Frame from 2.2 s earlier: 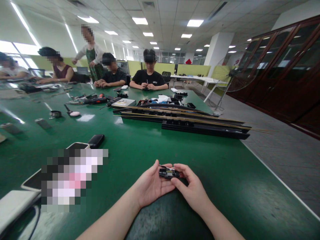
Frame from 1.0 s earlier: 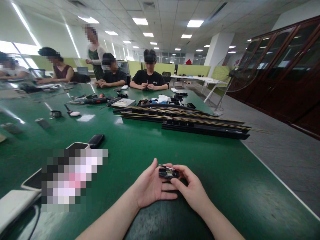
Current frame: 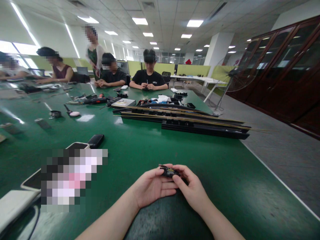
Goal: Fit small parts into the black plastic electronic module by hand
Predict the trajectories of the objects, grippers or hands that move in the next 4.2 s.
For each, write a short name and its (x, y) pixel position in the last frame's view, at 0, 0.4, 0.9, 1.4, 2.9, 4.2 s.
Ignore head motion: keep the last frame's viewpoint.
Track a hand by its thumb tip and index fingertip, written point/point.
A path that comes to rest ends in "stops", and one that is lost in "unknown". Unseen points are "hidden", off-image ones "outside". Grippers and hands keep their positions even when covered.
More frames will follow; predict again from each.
small green circuit board: (170, 171) (170, 171) (170, 172) (170, 173) (169, 173) (183, 164)
left hand: (165, 171)/(173, 166) (164, 173)/(173, 166) (163, 175)/(172, 166) (163, 176)/(173, 165) (161, 164)/(172, 165) (162, 163)/(172, 166)
right hand: (174, 175)/(171, 168) (174, 176)/(172, 169) (173, 180)/(171, 168) (173, 182)/(171, 169) (172, 182)/(168, 175) (185, 166)/(184, 162)

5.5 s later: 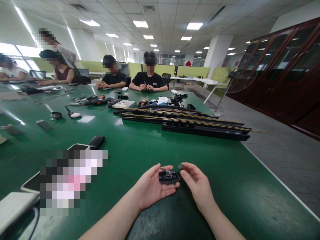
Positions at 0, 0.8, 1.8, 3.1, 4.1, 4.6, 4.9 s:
black plastic electronic module: (169, 177) (168, 178) (168, 177) (172, 175) (163, 180) (164, 192) (164, 191)
small green circuit board: (181, 167) hidden (169, 177) (171, 176) (165, 181) (167, 192) (172, 188)
left hand: (162, 165)/(173, 167) (163, 165)/(173, 169) (161, 163)/(171, 171) (162, 168)/(186, 181) (195, 223)/(191, 210) (157, 175)/(171, 177) (158, 175)/(169, 174)
right hand: (182, 171)/(181, 165) (174, 185)/(168, 178) (172, 185)/(166, 177) (174, 182)/(175, 166) (168, 191)/(173, 168) (172, 203)/(167, 190) (170, 203)/(167, 194)

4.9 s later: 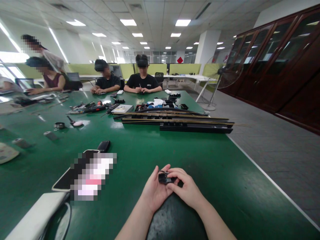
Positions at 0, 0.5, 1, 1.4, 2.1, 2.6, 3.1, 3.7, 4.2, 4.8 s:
small green circuit board: (171, 175) (177, 169) (186, 162) (192, 161) (193, 160) (179, 165) (174, 171) (168, 178) (168, 176) (168, 173)
right hand: (170, 185)/(168, 179) (176, 174)/(177, 168) (188, 165)/(188, 161) (193, 161)/(193, 160) (195, 160)/(193, 160) (180, 169)/(181, 163) (168, 184)/(164, 178) (173, 184)/(168, 172) (173, 181)/(170, 170) (173, 177)/(172, 170)

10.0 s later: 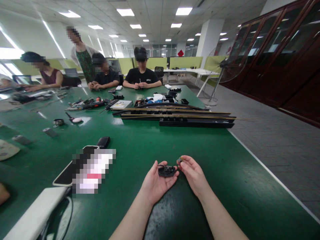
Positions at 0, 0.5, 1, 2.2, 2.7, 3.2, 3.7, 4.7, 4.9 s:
small green circuit board: (179, 159) (183, 158) (186, 156) (186, 156) (176, 162) hidden hidden (167, 167) (169, 165)
right hand: (182, 163)/(182, 158) (186, 160)/(185, 156) (188, 158)/(188, 155) (188, 158)/(187, 155) (178, 166)/(178, 158) (170, 178)/(166, 172) (171, 179)/(166, 173) (172, 172)/(171, 164) (173, 169)/(173, 163)

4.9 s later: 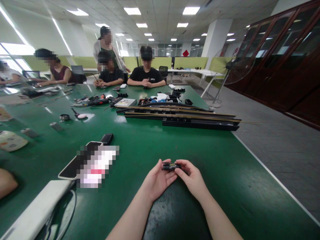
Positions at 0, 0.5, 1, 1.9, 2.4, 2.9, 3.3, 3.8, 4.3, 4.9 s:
small green circuit board: (172, 165) (172, 163) (173, 162) (174, 164) (175, 165) (176, 165) (181, 160) (186, 158) (189, 156) (191, 155)
left hand: (163, 161)/(170, 161) (166, 164)/(166, 159) (169, 166)/(166, 157) (169, 165)/(168, 158) (170, 168)/(170, 160) (171, 168)/(171, 161) (171, 167)/(170, 160) stops
right hand: (176, 169)/(176, 162) (176, 168)/(176, 162) (177, 166)/(178, 161) (176, 169)/(174, 163) (176, 170)/(175, 164) (176, 170)/(175, 166) (182, 164)/(181, 159) (188, 161)/(188, 158) (191, 159)/(192, 157) (192, 157)/(192, 155)

